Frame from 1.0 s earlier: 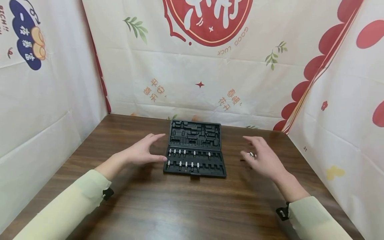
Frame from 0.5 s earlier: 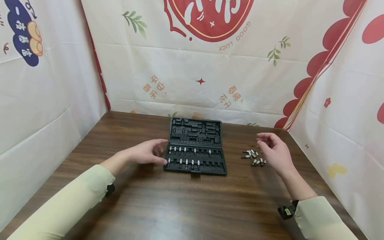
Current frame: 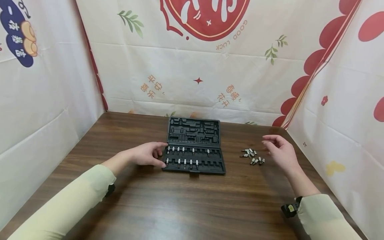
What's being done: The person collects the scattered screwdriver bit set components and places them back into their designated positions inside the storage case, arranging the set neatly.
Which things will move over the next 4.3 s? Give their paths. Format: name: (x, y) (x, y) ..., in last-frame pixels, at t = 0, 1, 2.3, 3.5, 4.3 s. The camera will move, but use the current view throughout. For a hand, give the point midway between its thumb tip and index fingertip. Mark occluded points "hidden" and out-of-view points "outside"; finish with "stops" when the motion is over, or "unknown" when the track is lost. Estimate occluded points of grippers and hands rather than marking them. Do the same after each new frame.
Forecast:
silver screwdriver bit socket: (263, 161) (263, 161) (262, 161) (267, 152) (245, 145)
right hand: (270, 140) (281, 143) (269, 159) (271, 151) (251, 146)

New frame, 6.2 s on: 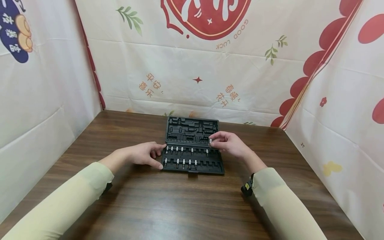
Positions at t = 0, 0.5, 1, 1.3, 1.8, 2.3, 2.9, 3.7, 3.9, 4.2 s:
silver screwdriver bit socket: (211, 141) (205, 140) (197, 139) (194, 141) (190, 144) (188, 148) stops
right hand: (216, 141) (211, 139) (203, 139) (199, 140) (195, 144) (194, 148) stops

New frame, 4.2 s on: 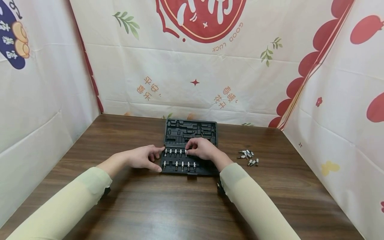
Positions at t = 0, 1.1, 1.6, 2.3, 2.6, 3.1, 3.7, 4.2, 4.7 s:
right hand: (192, 152) (191, 151) (191, 151) (191, 150) (192, 148) (202, 146) (239, 147) (263, 153) (265, 160)

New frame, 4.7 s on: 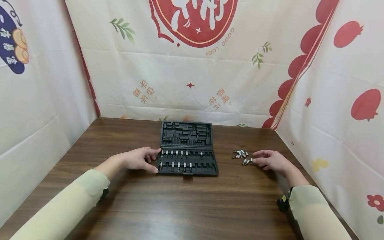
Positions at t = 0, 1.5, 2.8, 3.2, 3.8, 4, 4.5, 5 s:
silver screwdriver bit socket: (251, 161) (253, 161) (240, 146) (225, 144) (208, 144) (205, 145) (198, 149) (194, 151)
right hand: (259, 158) (259, 162) (245, 146) (230, 144) (214, 144) (210, 146) (204, 149) (200, 152)

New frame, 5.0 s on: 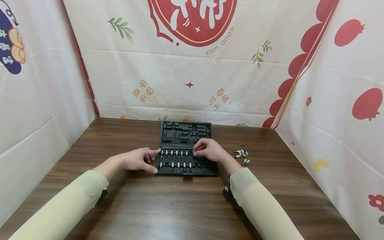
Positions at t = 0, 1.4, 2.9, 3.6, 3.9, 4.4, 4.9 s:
right hand: (200, 152) (198, 153) (197, 149) (197, 149) (199, 145) (211, 144) (235, 150)

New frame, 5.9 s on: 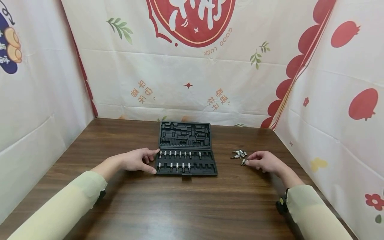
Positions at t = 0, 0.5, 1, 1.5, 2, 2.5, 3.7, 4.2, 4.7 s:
silver screwdriver bit socket: (247, 162) (247, 162) (249, 162) (250, 162) (250, 161) (244, 152) (223, 147) (213, 146) (206, 146)
right hand: (253, 162) (253, 163) (253, 163) (255, 163) (255, 161) (249, 152) (228, 147) (219, 146) (212, 145)

